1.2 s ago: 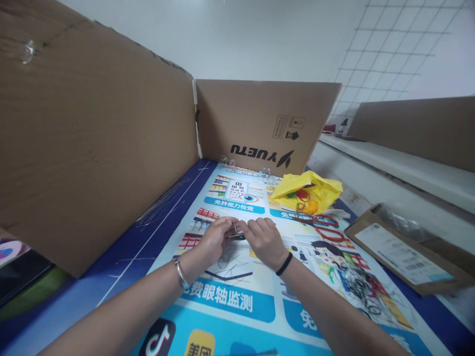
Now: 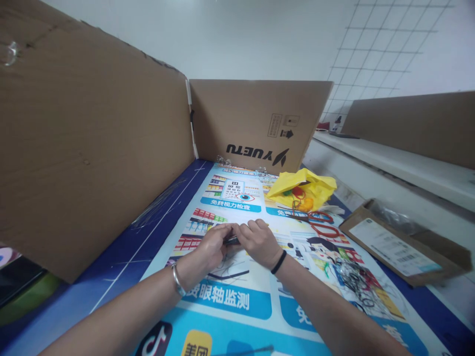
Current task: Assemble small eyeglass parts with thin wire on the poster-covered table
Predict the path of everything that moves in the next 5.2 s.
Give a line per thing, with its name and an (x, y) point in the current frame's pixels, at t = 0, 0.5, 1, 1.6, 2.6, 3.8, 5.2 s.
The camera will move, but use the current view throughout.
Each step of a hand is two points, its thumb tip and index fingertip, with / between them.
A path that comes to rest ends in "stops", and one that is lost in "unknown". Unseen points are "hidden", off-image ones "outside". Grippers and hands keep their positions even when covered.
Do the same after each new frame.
small black pliers: (233, 241) (233, 237) (234, 235) (235, 237) (240, 232) stops
thin silver wire piece: hidden (232, 231) (237, 227) (237, 230) (216, 213) (215, 214) (214, 216)
left hand: (238, 229)/(235, 231) (232, 222)/(236, 222) (235, 220)/(240, 221) (238, 226)/(244, 228) (214, 216)/(217, 215) (212, 216)/(214, 220) (213, 209)/(208, 214)
right hand: (238, 233)/(234, 227) (241, 231)/(237, 226) (243, 233)/(242, 235) (242, 239)/(243, 240) (243, 235)/(239, 231) stops

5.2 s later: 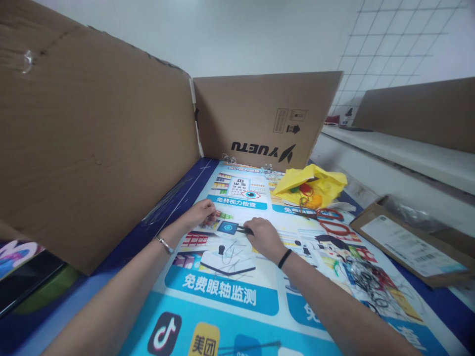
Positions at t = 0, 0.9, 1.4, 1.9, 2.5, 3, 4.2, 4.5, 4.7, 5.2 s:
left hand: (218, 206)/(214, 212) (213, 210)/(212, 214) (227, 238)/(226, 241) (234, 242)/(236, 245) (232, 247)/(231, 252) (231, 244)/(228, 249) (235, 242)/(230, 249) (238, 239)/(236, 245) (231, 239)/(231, 243) (233, 251)/(236, 256)
right hand: (249, 234)/(245, 230) (251, 234)/(244, 229) (248, 226)/(247, 225) (247, 228)/(246, 228) (246, 229)/(246, 229) (244, 236)/(247, 239) (243, 247)/(243, 247) (244, 244)/(244, 245) (246, 244)/(246, 246) (249, 241)/(249, 243)

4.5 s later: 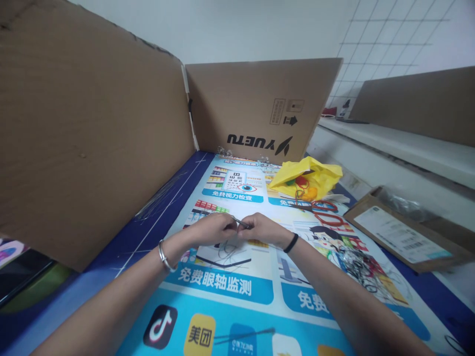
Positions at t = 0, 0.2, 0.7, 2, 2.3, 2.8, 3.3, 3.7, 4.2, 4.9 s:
small black pliers: (243, 224) (243, 227) (246, 224) (242, 226) (245, 215) (246, 210) (245, 211) (254, 205) (242, 220) (241, 220)
thin silver wire piece: hidden hidden hidden (236, 229) (239, 224) (237, 218) (235, 219) (237, 210) (231, 219) (232, 220)
left hand: (233, 232)/(232, 238) (227, 232)/(226, 236) (229, 244)/(232, 248) (229, 233)/(230, 239) (234, 224)/(237, 227) (237, 215)/(235, 219) (234, 211)/(232, 216) (229, 205)/(225, 210) (229, 208)/(225, 212) (232, 210)/(229, 216)
right hand: (239, 237)/(240, 238) (241, 237)/(241, 239) (245, 234)/(245, 236) (240, 240)/(238, 241) (241, 228)/(243, 230) (239, 219)/(242, 221) (237, 221)/(240, 222) (245, 207)/(246, 213) (248, 217)/(250, 219) (247, 215)/(250, 218)

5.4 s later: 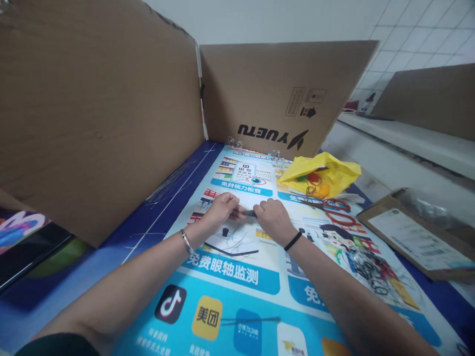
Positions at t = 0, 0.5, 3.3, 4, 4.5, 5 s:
small black pliers: (250, 213) (251, 216) (279, 187) (252, 217) (249, 219) (249, 220)
thin silver wire piece: (241, 210) (241, 212) (252, 188) (243, 215) stops
left hand: (242, 200)/(238, 204) (241, 201)/(238, 203) (231, 181)/(235, 185) (241, 205)/(239, 208) (244, 209)/(242, 213) (244, 207)/(242, 211)
right hand: (258, 212)/(258, 214) (257, 218)/(258, 216) (262, 197)/(261, 196) (255, 211)/(260, 214) stops

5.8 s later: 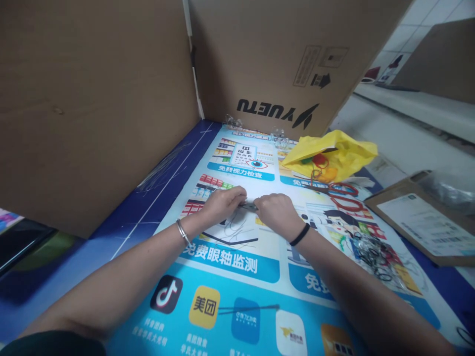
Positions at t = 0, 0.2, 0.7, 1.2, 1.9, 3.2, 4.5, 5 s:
small black pliers: (252, 205) (250, 204) (255, 199) (256, 198) (256, 199) (254, 199) (253, 203) (240, 227)
thin silver wire piece: (245, 202) (243, 200) (243, 196) (224, 184) hidden hidden hidden hidden
left hand: (242, 197)/(246, 200) (241, 197)/(244, 201) (238, 191)/(238, 195) (222, 182)/(222, 185) (231, 208)/(227, 212) (236, 212)/(230, 215) (236, 208)/(234, 214) (238, 201)/(237, 205)
right hand: (260, 207)/(261, 210) (260, 206)/(259, 207) (261, 202)/(258, 198) (256, 201)/(257, 190) (254, 201)/(259, 194) (258, 202)/(259, 196) (256, 205)/(252, 202) (243, 213)/(243, 217)

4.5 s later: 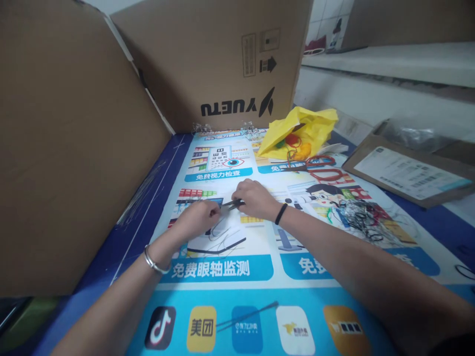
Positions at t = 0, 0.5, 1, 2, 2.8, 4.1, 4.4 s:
small black pliers: (235, 204) (225, 233) (223, 230) (225, 211) (228, 203) stops
left hand: (217, 214)/(217, 220) (218, 206)/(218, 211) (222, 201)/(220, 207) (219, 193)/(225, 196) (210, 192)/(214, 195) (213, 195)/(216, 198) (213, 194)/(216, 198)
right hand: (238, 204)/(234, 202) (223, 217)/(227, 221) (231, 226)/(231, 221) (228, 209)/(228, 206) (236, 198)/(239, 197) (235, 192)/(238, 196) (236, 191)/(239, 196)

